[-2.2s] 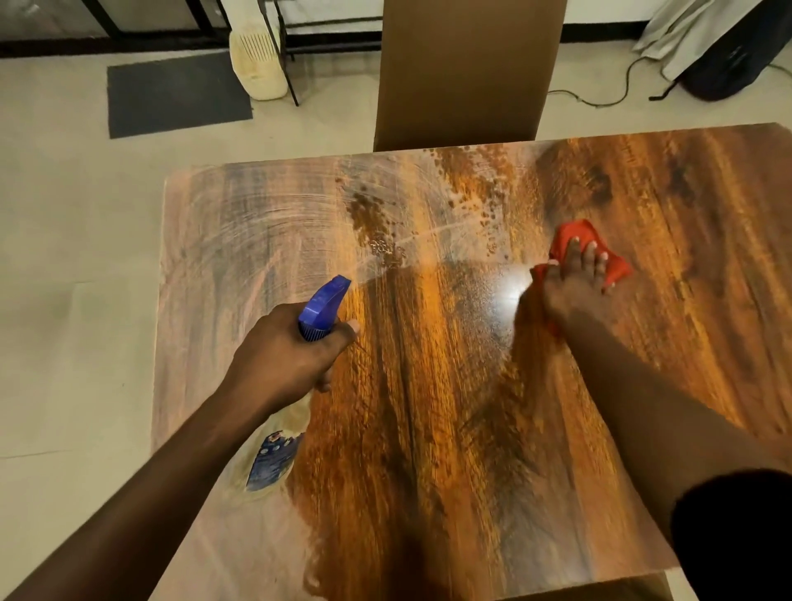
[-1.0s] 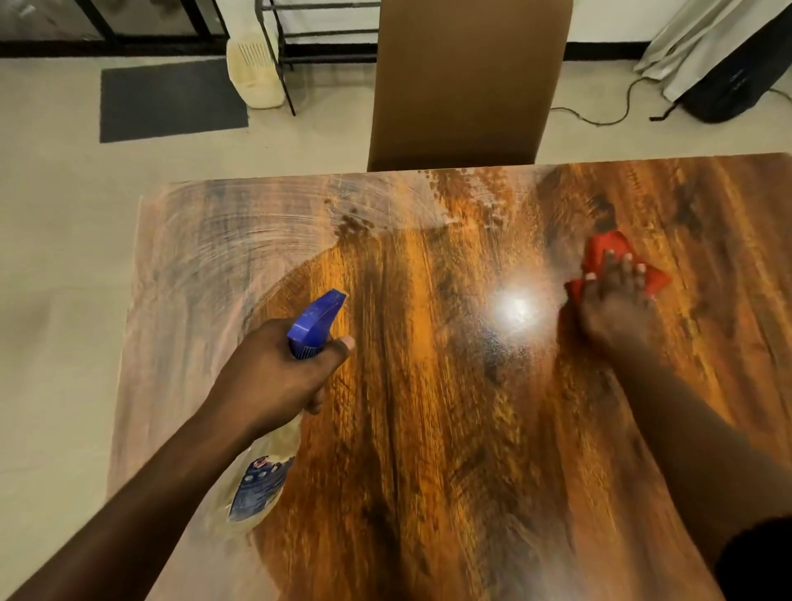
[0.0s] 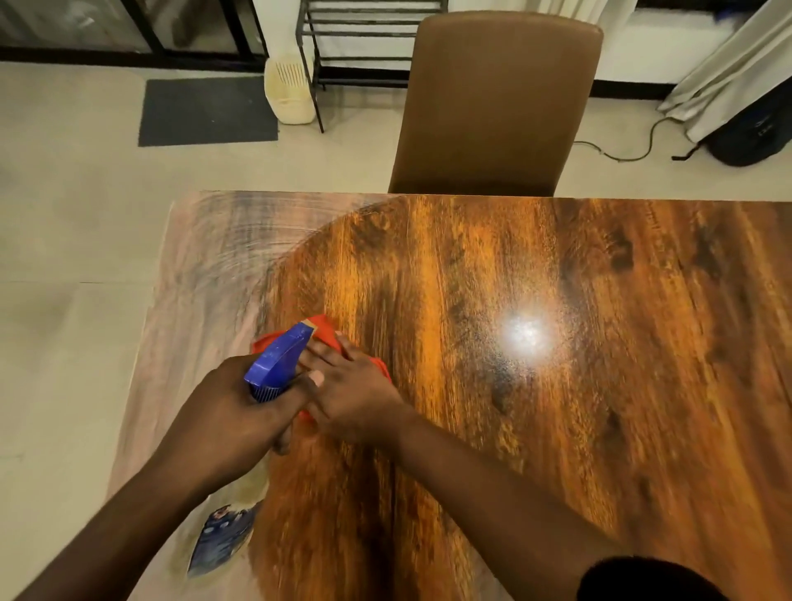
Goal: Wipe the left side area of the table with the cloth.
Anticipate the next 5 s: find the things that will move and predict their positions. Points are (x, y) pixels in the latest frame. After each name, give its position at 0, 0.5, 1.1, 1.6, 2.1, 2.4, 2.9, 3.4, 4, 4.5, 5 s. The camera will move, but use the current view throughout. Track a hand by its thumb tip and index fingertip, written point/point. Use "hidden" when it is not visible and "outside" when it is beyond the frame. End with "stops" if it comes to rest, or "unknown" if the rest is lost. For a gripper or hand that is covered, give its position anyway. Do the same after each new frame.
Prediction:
spray bottle with blue nozzle: (269, 377) (160, 465) outside outside (14, 410) (11, 409) (14, 403) (68, 376) (36, 387) (36, 410) (62, 394)
red cloth: (322, 352) (516, 304) (240, 363) (264, 490) (398, 290) (220, 269) (164, 481) (434, 275) (157, 249) (274, 341) (413, 219)
left hand: (316, 369)/(299, 411) (223, 448)/(207, 473) (55, 485)/(37, 533) (38, 441)/(18, 486) (56, 404)/(44, 426) (53, 405)/(40, 426) (60, 399)/(46, 431) (103, 372)/(88, 410) (76, 372)/(65, 401) (75, 398)/(63, 425) (94, 382)/(87, 408)
right hand: (303, 397)/(291, 356) (493, 322)/(509, 288) (220, 401)/(220, 349) (259, 536)/(251, 484) (369, 293)/(397, 266) (196, 298)/(209, 255) (157, 529)/(142, 479) (407, 283)/(434, 258) (141, 283)/(139, 241) (263, 377)/(269, 331) (383, 225)/(411, 202)

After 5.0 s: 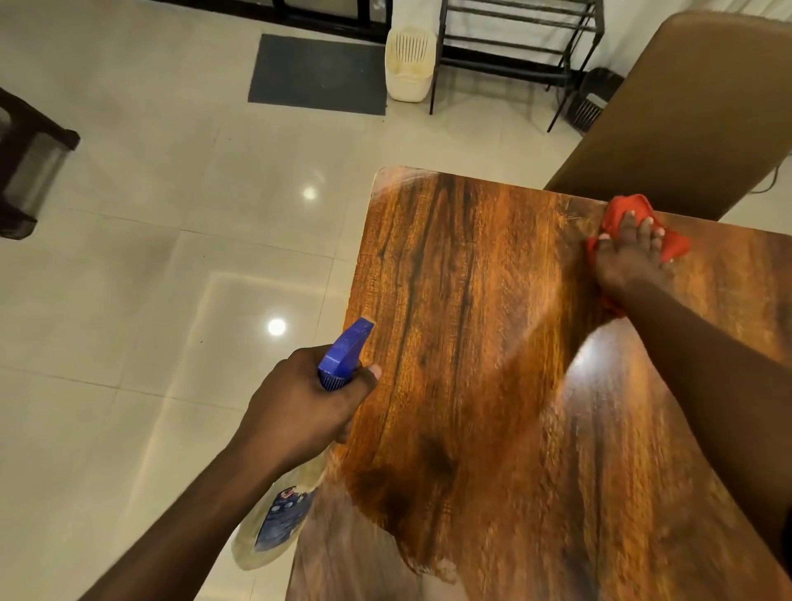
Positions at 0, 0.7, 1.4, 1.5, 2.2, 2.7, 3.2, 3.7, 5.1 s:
spray bottle with blue nozzle: (338, 367) (297, 382) (307, 524) (311, 546) outside outside outside outside outside
red cloth: (635, 234) (365, 198) (468, 455) (523, 472) (418, 404) outside outside (499, 576) (308, 505)
left hand: (372, 360)/(354, 384) (334, 370)/(317, 399) (347, 519)/(321, 549) (352, 544)/(324, 575) outside outside outside outside outside
right hand: (601, 235)/(629, 214) (354, 232)/(345, 194) (461, 501)/(458, 444) (508, 519)/(511, 460) (392, 440)/(398, 387) outside outside outside/(481, 543) (282, 546)/(288, 482)

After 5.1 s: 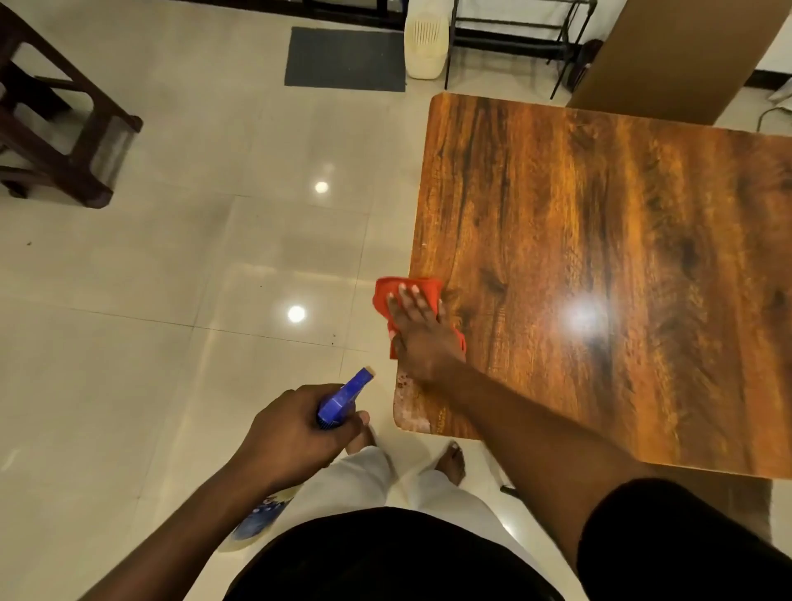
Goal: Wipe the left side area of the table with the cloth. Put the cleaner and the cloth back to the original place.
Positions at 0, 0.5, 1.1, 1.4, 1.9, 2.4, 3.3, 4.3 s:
spray bottle with blue nozzle: (337, 408) (354, 396) (407, 381) (423, 371) (437, 367) (472, 453) (112, 409) outside
red cloth: (410, 305) (411, 414) (530, 477) (550, 468) (573, 485) (610, 497) (245, 409) (347, 37)
left hand: (362, 409)/(344, 428) (384, 400)/(369, 411) (437, 390)/(414, 404) (457, 382)/(436, 392) (475, 379)/(453, 388) (547, 459)/(526, 397) (176, 399)/(157, 404) outside
right hand: (394, 332)/(395, 291) (419, 458)/(393, 414) (537, 475)/(520, 425) (566, 445)/(536, 429) (614, 456)/(553, 426) (647, 482)/(621, 448) (245, 408)/(249, 371) (367, 17)/(359, 24)

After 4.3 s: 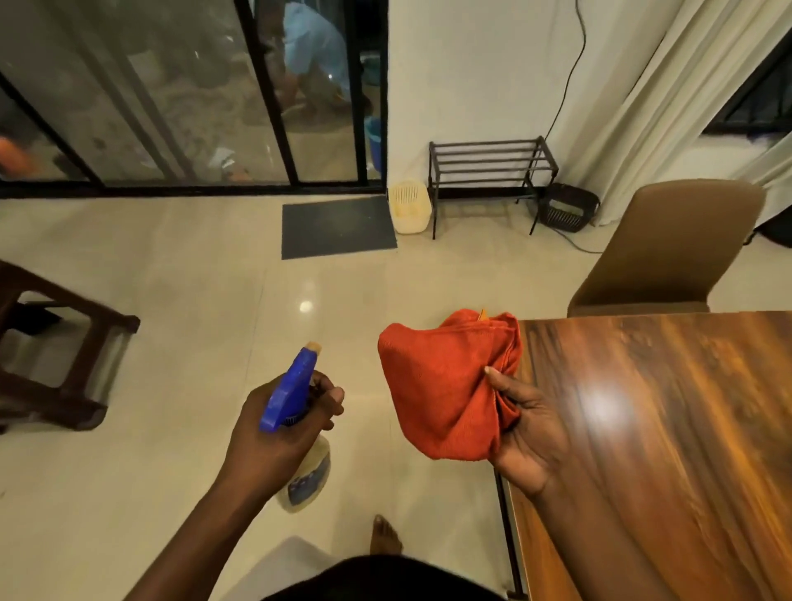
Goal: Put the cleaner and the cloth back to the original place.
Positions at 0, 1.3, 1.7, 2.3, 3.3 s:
spray bottle with blue nozzle: (286, 404) (402, 72) (408, 94) (414, 145) (413, 185)
red cloth: (450, 385) (496, 107) (488, 108) (470, 141) (477, 168)
left hand: (335, 392)/(328, 393) (421, 73)/(415, 65) (423, 92)/(418, 92) (425, 139)/(417, 143) (422, 180)/(416, 187)
right hand: (478, 377)/(454, 359) (507, 101)/(500, 105) (498, 101)/(493, 105) (475, 137)/(473, 141) (483, 164)/(494, 160)

